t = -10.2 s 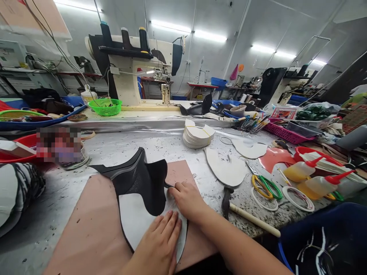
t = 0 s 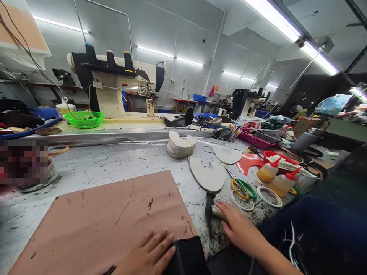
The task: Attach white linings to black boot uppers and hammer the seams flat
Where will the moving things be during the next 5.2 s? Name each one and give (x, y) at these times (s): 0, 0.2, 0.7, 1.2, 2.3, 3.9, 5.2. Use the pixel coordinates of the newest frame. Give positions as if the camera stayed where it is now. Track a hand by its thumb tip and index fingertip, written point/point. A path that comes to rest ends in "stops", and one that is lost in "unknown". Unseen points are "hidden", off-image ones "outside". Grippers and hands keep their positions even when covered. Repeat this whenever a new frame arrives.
black boot upper: (183, 258) (185, 263) (193, 263) (195, 262) (185, 267) (163, 274) outside
wooden-handled hammer: (221, 215) (228, 218) (228, 229) (219, 220) (209, 235) (190, 235) (148, 248)
left hand: outside/(180, 252) (170, 252)/(176, 252) (181, 237)/(187, 245) (180, 247)/(190, 248) (174, 245)/(182, 250) (146, 274)/outside outside
right hand: (220, 222)/(211, 207) (222, 217)/(211, 200) (217, 237)/(210, 237) (206, 227)/(201, 228) (201, 236)/(198, 242) (189, 242)/(184, 249) (146, 254)/(139, 262)

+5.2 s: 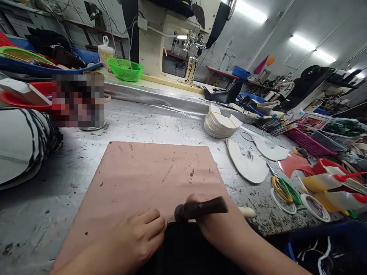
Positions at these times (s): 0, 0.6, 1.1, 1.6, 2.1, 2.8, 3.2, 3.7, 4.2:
black boot upper: (178, 251) (168, 253) (164, 256) (164, 261) (161, 262) (163, 255) (162, 261) (163, 263) (162, 269)
wooden-handled hammer: (211, 211) (205, 215) (198, 215) (194, 216) (190, 210) (184, 205) (176, 208) (173, 208) hidden
left hand: (161, 235)/(166, 243) (151, 219)/(156, 234) (149, 222)/(157, 230) (150, 234)/(160, 239) (141, 231)/(153, 238) (127, 259)/(144, 248) (126, 269)/(143, 255) outside/(141, 260) outside/(141, 259)
right hand: (196, 211)/(188, 214) (193, 212)/(187, 219) (188, 216)/(184, 222) (182, 217)/(178, 224) (178, 210)/(172, 218) (165, 212)/(162, 220) (161, 213)/(158, 219) (157, 215)/(155, 221) unknown

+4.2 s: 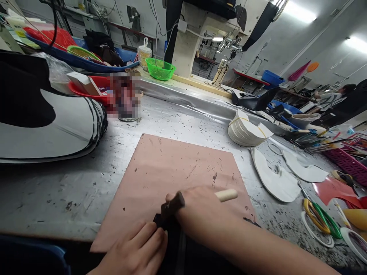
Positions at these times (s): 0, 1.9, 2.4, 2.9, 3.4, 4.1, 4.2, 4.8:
black boot upper: (185, 254) (192, 163) (205, 163) (222, 163) stops
white U-shaped lining: (276, 180) (276, 180) (276, 164) (277, 165) (271, 160) (319, 174) (336, 157) (234, 205)
left hand: (160, 248)/(171, 239) (221, 186)/(211, 175) unknown

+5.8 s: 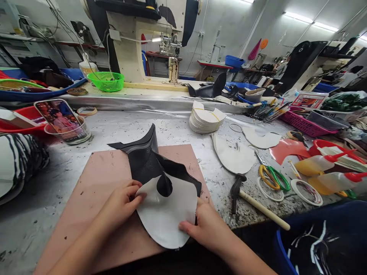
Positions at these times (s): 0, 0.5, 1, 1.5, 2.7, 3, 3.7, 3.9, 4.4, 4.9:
black boot upper: (155, 172) (155, 172) (155, 172) (155, 172) (158, 170) (161, 165) (161, 163) (160, 161) (161, 168) (154, 170)
white U-shaped lining: (167, 214) (163, 216) (159, 214) (159, 214) (167, 195) (172, 189) (170, 191) (171, 188) (170, 199) (160, 208)
left hand: (146, 192)/(147, 198) (144, 185)/(141, 188) (137, 174)/(132, 180) (135, 181)/(140, 175) (181, 208)/(183, 205) (185, 210)/(188, 188) (186, 190)/(188, 181) (184, 189)/(181, 174) (182, 211)/(190, 191) (176, 237)/(194, 233)
right hand: (182, 226)/(176, 209) (182, 226)/(176, 204) (182, 227)/(176, 206) (182, 227)/(176, 206) (184, 189)/(186, 182) (188, 184)/(189, 183) (198, 183)/(188, 176) (191, 196)/(182, 178) (185, 202)/(184, 180) (182, 180)/(175, 174)

